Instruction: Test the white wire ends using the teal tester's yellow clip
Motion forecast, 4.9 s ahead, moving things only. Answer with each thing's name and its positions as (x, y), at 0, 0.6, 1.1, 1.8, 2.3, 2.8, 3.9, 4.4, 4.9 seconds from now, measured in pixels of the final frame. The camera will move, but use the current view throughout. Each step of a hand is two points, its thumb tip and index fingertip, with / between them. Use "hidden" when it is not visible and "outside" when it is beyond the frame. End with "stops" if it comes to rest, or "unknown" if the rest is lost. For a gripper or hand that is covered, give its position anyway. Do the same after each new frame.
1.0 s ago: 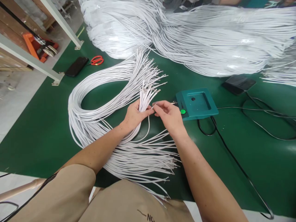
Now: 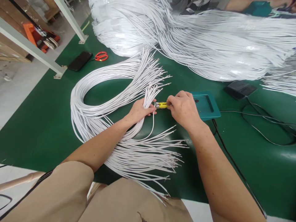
single white wire: (153, 123) (153, 124) (152, 108) hidden hidden hidden hidden hidden hidden
left hand: (157, 109)/(156, 101) (157, 110)/(155, 103) (155, 107)/(153, 96) (163, 113)/(154, 112) (162, 113)/(156, 112) (162, 113)/(158, 114) (160, 111)/(162, 102) (158, 109)/(158, 102) (157, 108)/(155, 102)
right hand: (171, 104)/(168, 105) (182, 98)/(185, 89) (144, 127)/(146, 130) (162, 105)/(164, 110) (162, 106)/(161, 107) (164, 106)/(161, 108) (163, 106)/(160, 110) (168, 105)/(164, 103) (170, 103)/(167, 106)

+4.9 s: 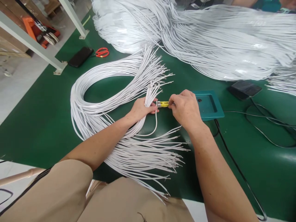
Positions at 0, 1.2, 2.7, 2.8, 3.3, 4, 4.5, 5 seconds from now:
yellow test clip: (164, 104) (176, 104) (176, 104) (176, 104) (170, 104) (165, 104) stops
single white wire: hidden hidden (155, 126) (155, 126) (156, 125) (153, 121) (153, 121) (153, 106)
left hand: (159, 107)/(157, 101) (156, 102)/(156, 101) (165, 112)/(160, 110) (164, 111)/(159, 109) (163, 113)/(165, 101) (160, 109)/(159, 100) (159, 110)/(157, 102) (157, 106)/(154, 97)
right hand: (172, 102)/(169, 105) (151, 126)/(155, 134) (169, 100)/(166, 111) (169, 101)/(166, 110) (166, 105)/(163, 109) (173, 103)/(169, 102) (180, 99)/(179, 92) (149, 124)/(146, 124)

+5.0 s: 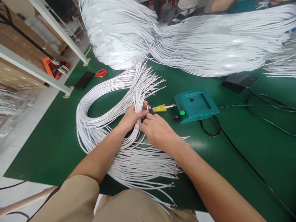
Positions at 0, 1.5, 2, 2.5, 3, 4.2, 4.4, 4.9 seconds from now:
bundle of white wires: (138, 107) (144, 111) (143, 110) (143, 108) (144, 108) (141, 107) (144, 109) (142, 107)
left hand: (150, 112)/(148, 103) (157, 116)/(149, 116) (154, 114)/(154, 105) (154, 113)/(152, 107) (154, 114)/(151, 107) (149, 110)/(150, 106) (153, 115)/(153, 108) (152, 110)/(149, 110)
right hand: (145, 130)/(143, 130) (156, 103)/(155, 113) (157, 108)/(154, 113) (168, 109)/(163, 107) (168, 106)/(164, 109) (148, 127)/(151, 135) (157, 106)/(156, 106) (157, 104)/(161, 108)

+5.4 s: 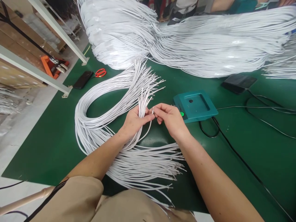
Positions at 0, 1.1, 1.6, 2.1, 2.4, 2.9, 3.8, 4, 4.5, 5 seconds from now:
single white wire: (149, 127) (150, 128) (149, 127) (151, 127) (150, 127) (150, 126) (146, 115) hidden hidden hidden
left hand: (154, 117)/(147, 113) (154, 114)/(154, 107) (152, 114)/(152, 106) (153, 115)/(151, 108) (153, 114)/(150, 108) (153, 114)/(150, 109) (149, 112)/(145, 104) (148, 112)/(148, 107) (154, 116)/(149, 115) (153, 114)/(147, 113)
right hand: (153, 109)/(153, 113) (152, 109)/(152, 111) (166, 107)/(162, 105) (165, 108)/(161, 104) (165, 109)/(160, 105) (166, 108)/(164, 111) (144, 131)/(144, 133) (147, 134)/(149, 138) (153, 108)/(156, 112) (153, 106)/(153, 111)

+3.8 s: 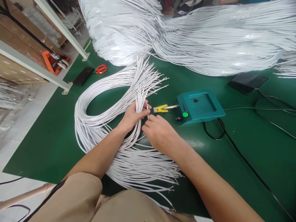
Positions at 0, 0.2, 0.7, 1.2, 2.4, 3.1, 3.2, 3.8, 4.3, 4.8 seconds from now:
bundle of white wires: (139, 107) (141, 107) (145, 109) (143, 110) (144, 110) (143, 108) (143, 108) (146, 109) stops
left hand: (151, 111)/(147, 102) (150, 112)/(150, 105) (157, 116)/(151, 114) (156, 114)/(149, 112) (156, 114)/(154, 106) stops
right hand: (145, 131)/(145, 133) (148, 134)/(151, 139) (156, 107)/(159, 111) (156, 105)/(156, 111) (157, 105)/(156, 108) (168, 109)/(165, 109) (168, 108)/(165, 109) (170, 107)/(166, 109) (159, 104)/(158, 105) (158, 108)/(157, 110)

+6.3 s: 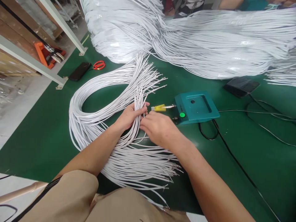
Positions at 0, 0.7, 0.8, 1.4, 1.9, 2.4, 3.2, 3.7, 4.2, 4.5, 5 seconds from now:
bundle of white wires: (138, 105) (144, 110) (144, 109) (142, 110) (142, 109) (142, 109) (143, 108) (144, 109) (139, 107) (140, 107) (142, 108)
single white wire: hidden (146, 127) (145, 126) (149, 126) (148, 127) (148, 127) (149, 127) (149, 127) (146, 110) hidden hidden
left hand: (147, 108)/(148, 105) (154, 117)/(150, 113) (154, 115)/(149, 114) (155, 115)/(147, 113) (153, 114)/(146, 112) (153, 114)/(152, 102) (153, 114)/(152, 106) (153, 115)/(152, 108) (149, 112)/(148, 107) (149, 113)/(150, 106) (153, 113)/(148, 111)
right hand: (144, 123)/(144, 126) (155, 104)/(157, 107) (154, 105)/(156, 109) (156, 98)/(154, 109) (155, 102)/(151, 107) (154, 107)/(153, 110) (168, 108)/(162, 109) (176, 100)/(177, 91) (145, 126)/(143, 127) (149, 126)/(150, 133) (151, 107)/(152, 110)

